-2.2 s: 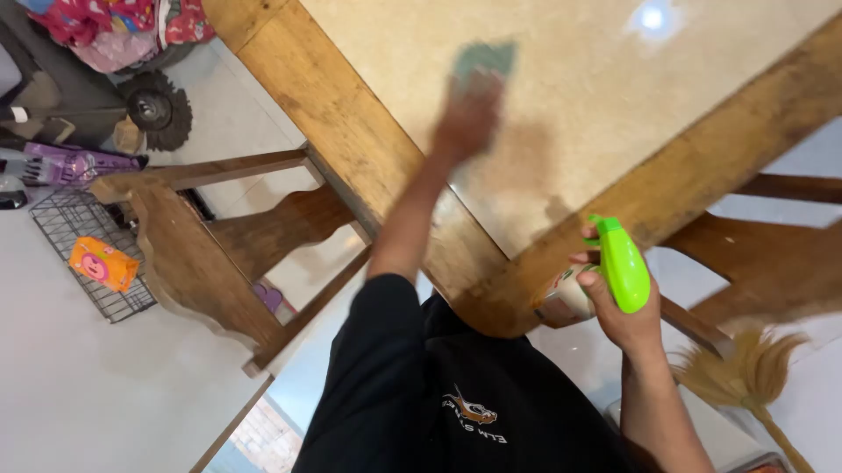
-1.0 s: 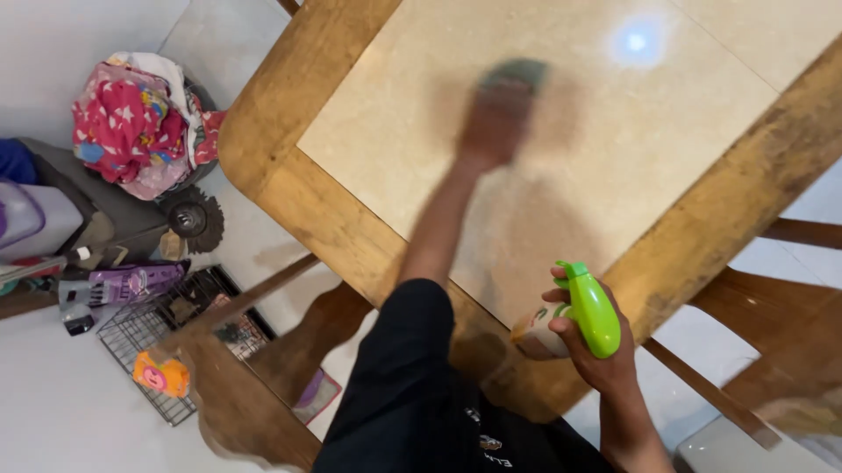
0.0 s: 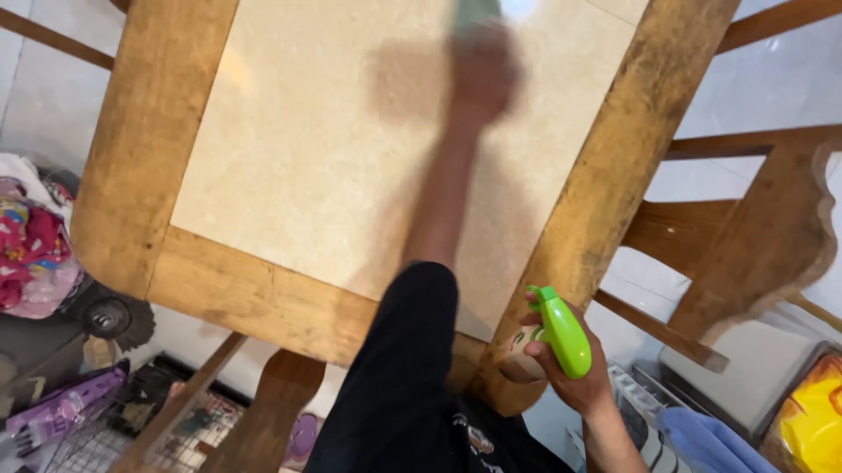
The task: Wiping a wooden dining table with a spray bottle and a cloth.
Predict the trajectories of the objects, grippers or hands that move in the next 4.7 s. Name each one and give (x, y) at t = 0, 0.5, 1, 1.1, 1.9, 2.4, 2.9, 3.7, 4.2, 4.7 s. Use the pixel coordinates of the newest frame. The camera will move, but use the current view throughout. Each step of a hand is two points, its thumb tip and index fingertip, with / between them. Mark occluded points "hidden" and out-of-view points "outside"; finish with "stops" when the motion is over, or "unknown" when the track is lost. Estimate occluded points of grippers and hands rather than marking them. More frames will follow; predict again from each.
spray bottle with green trigger head: (549, 342) (554, 314) (488, 275) (485, 274) (572, 397) outside outside (401, 358) (400, 306) (461, 266)
green cleaning cloth: (478, 18) (597, 111) outside outside (591, 157) (495, 321) (372, 305) (146, 248) (144, 128) (309, 71)
left hand: (512, 63)/(499, 25) (607, 161)/(616, 127) outside outside (606, 211)/(609, 177) (524, 355)/(519, 328) (415, 311)/(391, 288) (189, 220)/(146, 223) (185, 98)/(138, 93) unknown
right hand: (525, 345)/(542, 292) (528, 317)/(548, 263) (459, 282)/(475, 235) (453, 283)/(466, 233) (546, 404)/(562, 346) outside/(573, 461) outside/(548, 467) (383, 374)/(374, 315) (379, 322)/(376, 267) (435, 270)/(452, 228)

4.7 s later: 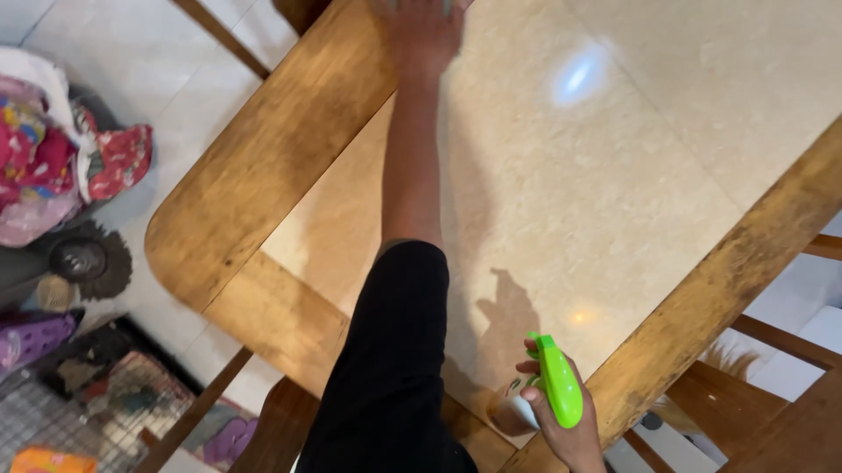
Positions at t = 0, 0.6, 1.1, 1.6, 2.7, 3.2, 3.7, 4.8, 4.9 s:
spray bottle with green trigger head: (545, 390) (535, 385) (572, 459) outside outside outside outside outside outside
green cleaning cloth: (436, 130) (650, 139) (617, 73) (711, 268) (637, 175) (638, 172) (634, 173) (645, 171) (594, 119)
right hand: (522, 388)/(537, 341) (506, 383)/(525, 334) (536, 454)/(563, 411) outside/(588, 441) outside/(593, 465) outside outside outside/(581, 452) outside/(576, 445)

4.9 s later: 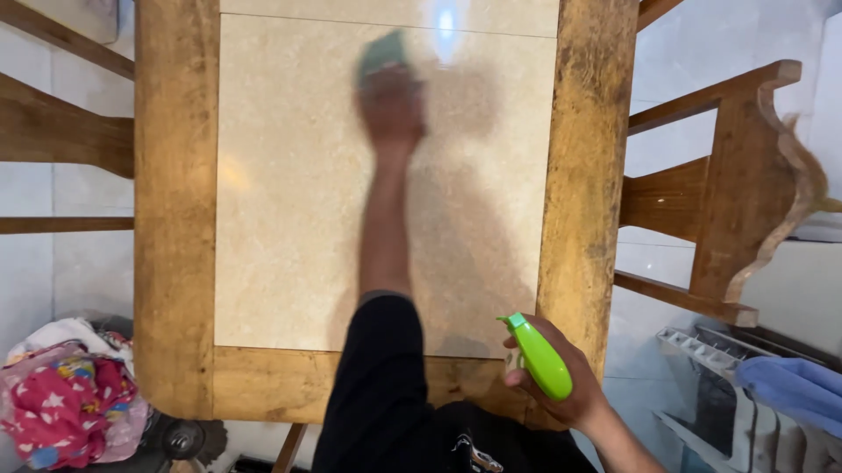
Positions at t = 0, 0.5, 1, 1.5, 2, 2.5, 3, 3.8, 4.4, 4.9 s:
spray bottle with green trigger head: (534, 360) (525, 358) (507, 359) (576, 415) outside outside outside outside outside outside
green cleaning cloth: (384, 59) (544, 104) (222, 108) (430, 116) (558, 258) (288, 277) (251, 326) (445, 321) (505, 331) (482, 329)
left hand: (428, 91)/(409, 64) (558, 149)/(556, 118) (273, 111)/(241, 99) (472, 152)/(449, 128) (570, 293)/(574, 269) (336, 295)/(314, 276) (300, 336)/(273, 319) (485, 351)/(472, 323) (531, 366)/(526, 338) (494, 363)/(493, 334)
right hand: (505, 381)/(513, 318) (498, 379)/(507, 319) (483, 380)/(488, 321) (546, 435)/(555, 374) outside/(591, 443) outside outside outside outside outside

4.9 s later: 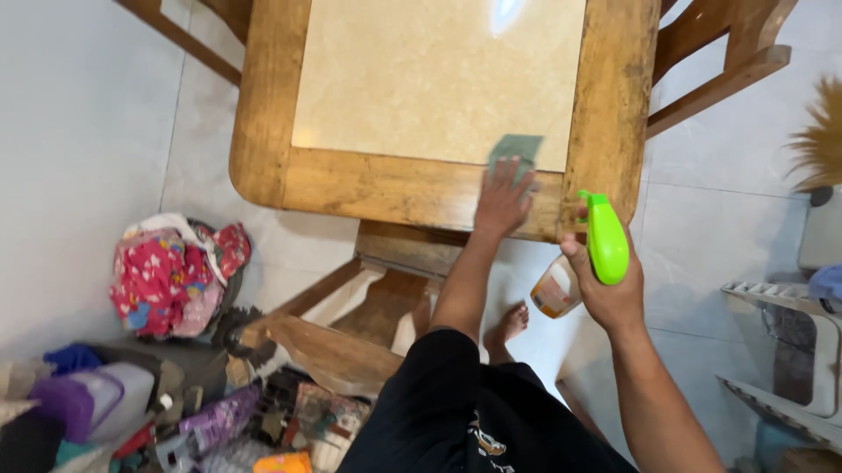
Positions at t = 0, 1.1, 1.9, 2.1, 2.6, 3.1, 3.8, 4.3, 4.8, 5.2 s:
spray bottle with green trigger head: (585, 263) (361, 198) (208, 162) (195, 159) (207, 143) (200, 75) (182, 36) (156, 17) outside outside
green cleaning cloth: (514, 158) (315, 162) (333, 152) (324, 166) (318, 155) (393, 76) (312, 25) (353, 165) (356, 114) (482, 96)
left hand: (525, 198)/(525, 167) (356, 201)/(362, 170) (213, 175)/(212, 149) (209, 174)/(195, 140) (208, 158)/(213, 130) (215, 77)/(220, 61) (197, 38)/(210, 32) (171, 17)/(191, 14) (218, 3)/(240, 1) outside
right hand: (563, 241)/(587, 204) (339, 192)/(360, 162) (301, 171)/(323, 141) (289, 180)/(306, 152) (301, 157)/(318, 137) (373, 71)/(396, 57) (268, 39)/(293, 12) (338, 136)/(374, 158) (320, 106)/(358, 102) (459, 66)/(497, 76)

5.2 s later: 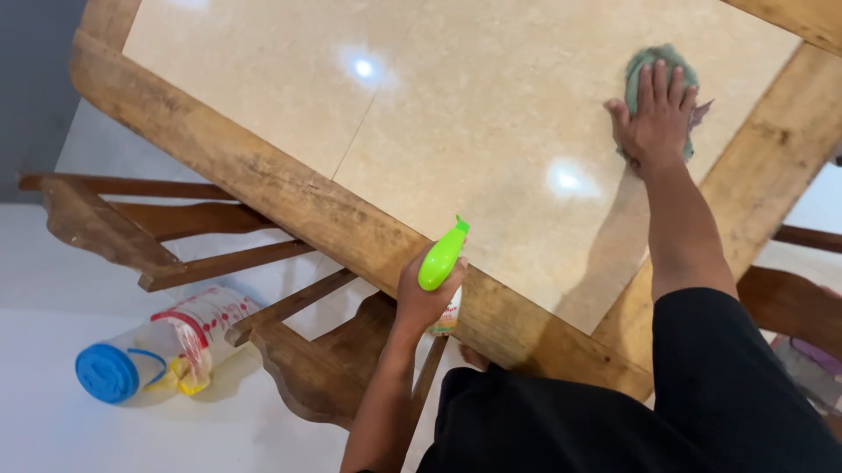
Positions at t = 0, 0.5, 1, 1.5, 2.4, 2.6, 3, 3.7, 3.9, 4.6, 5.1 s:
spray bottle with green trigger head: (443, 273) (429, 283) (435, 285) (402, 310) (428, 280) (425, 283) (356, 313) (101, 424) (75, 387) outside outside
green cleaning cloth: (660, 92) (414, 248) (701, 87) (487, 46) (667, 6) (733, 59) (538, 140) (352, 191) (336, 180) (185, 96) (140, 67)
left hand: (465, 266)/(460, 251) (448, 268)/(444, 246) (452, 274)/(448, 254) (418, 294)/(412, 276) (447, 271)/(442, 252) (443, 272)/(439, 249) (365, 294)/(355, 265) (97, 411)/(100, 371) (74, 374)/(77, 339) outside outside
right hand: (606, 105)/(639, 67) (418, 284)/(400, 248) (656, 95)/(705, 71) (451, 84)/(477, 40) (630, 8)/outside (700, 47)/(747, 36) (497, 161)/(533, 125) (319, 201)/(345, 173) (300, 191)/(327, 162) (155, 120)/(175, 86) (117, 91)/(135, 57)

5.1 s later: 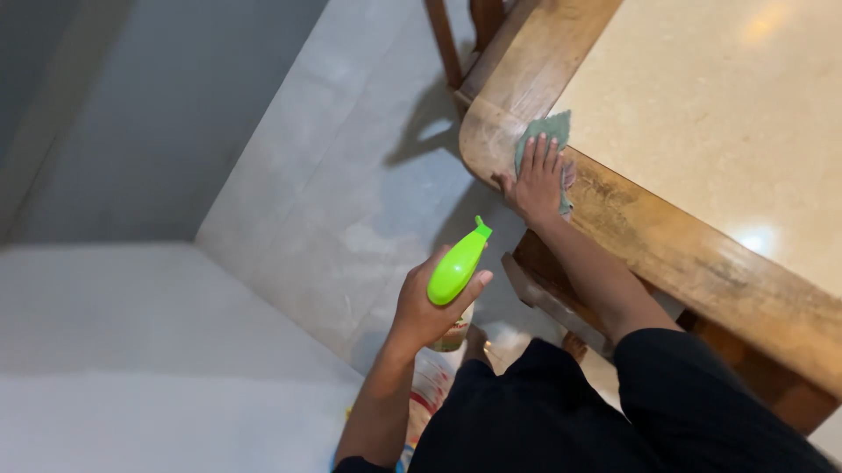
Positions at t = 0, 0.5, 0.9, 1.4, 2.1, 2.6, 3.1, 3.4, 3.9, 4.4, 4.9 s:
spray bottle with green trigger head: (455, 284) (425, 188) (389, 101) (376, 90) (446, 1) outside outside (465, 4) outside outside outside
green cleaning cloth: (543, 148) (543, 121) (572, 31) (503, 111) (536, 41) outside (539, 36) (688, 197) outside (785, 65) (839, 109)
left hand: (487, 276)/(478, 250) (458, 188)/(454, 166) (417, 103)/(418, 83) (407, 86)/(413, 73) (476, 1)/outside outside outside (493, 8)/outside outside outside outside
right hand: (499, 171)/(534, 137) (495, 137)/(534, 107) (527, 28)/(569, 11) (468, 122)/(495, 97) (506, 54)/(522, 25) outside (517, 61)/(525, 40) (653, 171)/(688, 185) outside (731, 66)/(780, 69) (797, 72)/(841, 99)

